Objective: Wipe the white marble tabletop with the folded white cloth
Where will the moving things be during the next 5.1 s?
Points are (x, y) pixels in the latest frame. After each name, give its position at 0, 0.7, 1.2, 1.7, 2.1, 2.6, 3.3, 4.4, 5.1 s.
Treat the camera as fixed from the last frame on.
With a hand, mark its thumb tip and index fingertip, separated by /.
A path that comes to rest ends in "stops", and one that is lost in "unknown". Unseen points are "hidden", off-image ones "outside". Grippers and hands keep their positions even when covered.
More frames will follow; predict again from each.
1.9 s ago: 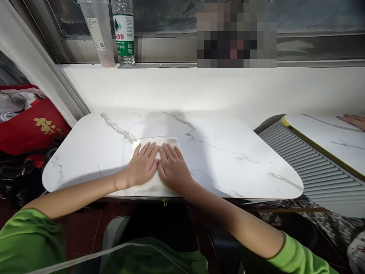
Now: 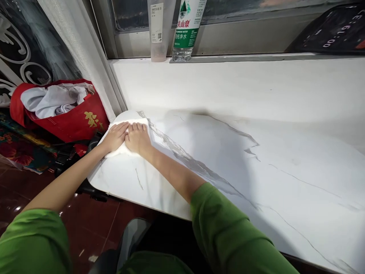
folded white cloth: (125, 137) (153, 139) (176, 177) (185, 124) (206, 146) (234, 192) (234, 127) (342, 206) (282, 135)
left hand: (126, 133)/(131, 125) (151, 135)/(152, 126) (175, 173)/(175, 156) (184, 121)/(186, 113) (205, 141)/(206, 130) (241, 190)/(239, 168) (236, 123)/(236, 115) (363, 203)/(351, 178) (296, 129)/(289, 120)
right hand: (127, 134)/(130, 125) (155, 136)/(153, 127) (178, 175)/(173, 157) (188, 122)/(184, 114) (211, 143)/(206, 132) (247, 194)/(237, 171) (242, 125)/(233, 117) outside/(337, 178) (300, 129)/(288, 121)

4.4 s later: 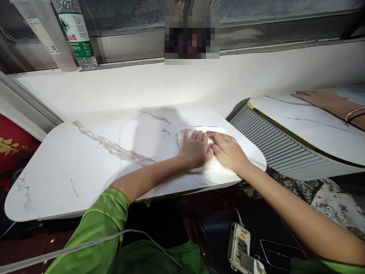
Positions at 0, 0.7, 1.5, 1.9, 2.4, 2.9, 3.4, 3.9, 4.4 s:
folded white cloth: (206, 152) (181, 117) (167, 166) (161, 133) (157, 121) (149, 160) (135, 154) (134, 122) (129, 144)
left hand: (209, 147)/(206, 134) (184, 112)/(182, 107) (169, 165)/(169, 150) (159, 125)/(161, 120) (155, 115)/(157, 110) (147, 155)/(150, 143) (133, 149)/(136, 139) (130, 118)/(133, 113) (127, 141)/(130, 132)
right hand: (211, 144)/(203, 137) (186, 112)/(182, 108) (173, 165)/(167, 150) (163, 127)/(159, 122) (160, 117)/(157, 111) (150, 157)/(150, 144) (137, 151)/(135, 140) (134, 120)/(133, 115) (130, 143)/(130, 132)

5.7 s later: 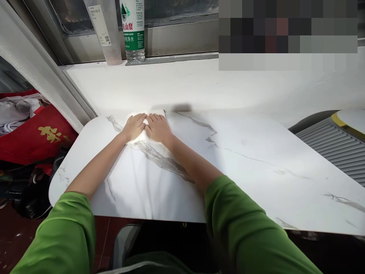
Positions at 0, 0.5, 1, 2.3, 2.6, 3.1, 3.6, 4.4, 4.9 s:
folded white cloth: (145, 126) (124, 177) (124, 150) (81, 179) (93, 149) (110, 128) (111, 153) (141, 130) (148, 131)
left hand: (143, 123)/(147, 116) (120, 172)/(125, 156) (121, 148)/(125, 137) (78, 174)/(86, 158) (91, 146)/(97, 136) (107, 125)/(112, 118) (107, 151)/(113, 140) (138, 129)/(142, 121) (144, 129)/(149, 122)
right hand: (147, 125)/(147, 117) (122, 174)/(124, 156) (124, 149)/(124, 140) (78, 177)/(85, 158) (92, 148)/(96, 138) (108, 125)/(111, 119) (110, 152)/(113, 140) (143, 129)/(140, 125) (150, 130)/(147, 124)

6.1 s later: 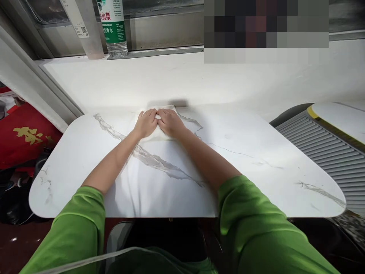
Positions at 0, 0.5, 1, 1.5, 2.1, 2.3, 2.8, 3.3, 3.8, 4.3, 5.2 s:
folded white cloth: (157, 123) (173, 142) (193, 176) (183, 128) (181, 124) (194, 143) (236, 177) (218, 133) (208, 118) (205, 166) (181, 121)
left hand: (154, 119)/(159, 113) (171, 140)/(173, 128) (196, 175)/(196, 156) (181, 125)/(185, 116) (181, 121)/(183, 113) (195, 141)/(192, 127) (244, 177)/(235, 155) (222, 128)/(218, 118) (212, 115)/(211, 108) (208, 165)/(206, 147) (181, 116)/(183, 109)
right hand: (160, 120)/(155, 116) (176, 140)/(171, 129) (201, 175)/(190, 161) (187, 126)/(180, 120) (185, 122)/(179, 116) (200, 141)/(190, 130) (246, 176)/(232, 161) (226, 130)/(216, 123) (215, 117)/(208, 111) (212, 164)/(203, 149) (185, 117)/(179, 112)

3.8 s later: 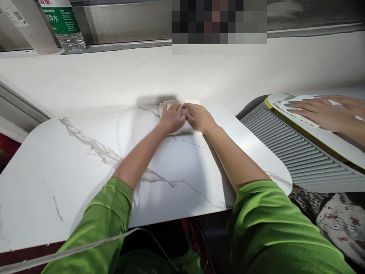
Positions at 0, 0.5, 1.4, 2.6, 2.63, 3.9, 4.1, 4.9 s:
folded white cloth: (180, 116) (177, 166) (155, 121) (140, 185) (139, 180) (119, 157) (106, 192) (111, 126)
left hand: (183, 114)/(183, 106) (179, 166)/(177, 147) (154, 117)/(156, 109) (139, 181)/(142, 162) (138, 175)/(142, 157) (116, 156)/(120, 142) (102, 190)/(108, 168) (110, 123)/(115, 114)
right hand: (186, 115)/(180, 109) (182, 164)/(174, 149) (158, 117)/(153, 113) (144, 181)/(140, 164) (143, 175)/(139, 160) (120, 157)/(119, 143) (106, 192)/(105, 170) (113, 122)/(110, 118)

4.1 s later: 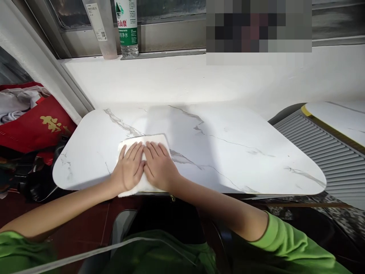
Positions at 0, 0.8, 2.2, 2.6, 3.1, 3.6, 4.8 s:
folded white cloth: (144, 164) (145, 116) (125, 140) (129, 117) (124, 126) (88, 168) (101, 124)
left hand: (143, 160)/(145, 147) (145, 113)/(149, 107) (123, 139)/(126, 130) (128, 114)/(132, 110) (124, 124)/(127, 116) (86, 165)/(92, 151) (99, 122)/(104, 116)
right hand: (145, 162)/(143, 148) (148, 112)/(145, 110) (127, 139)/(124, 133) (131, 114)/(129, 111) (126, 124)/(126, 118) (85, 166)/(88, 151) (100, 122)/(102, 116)

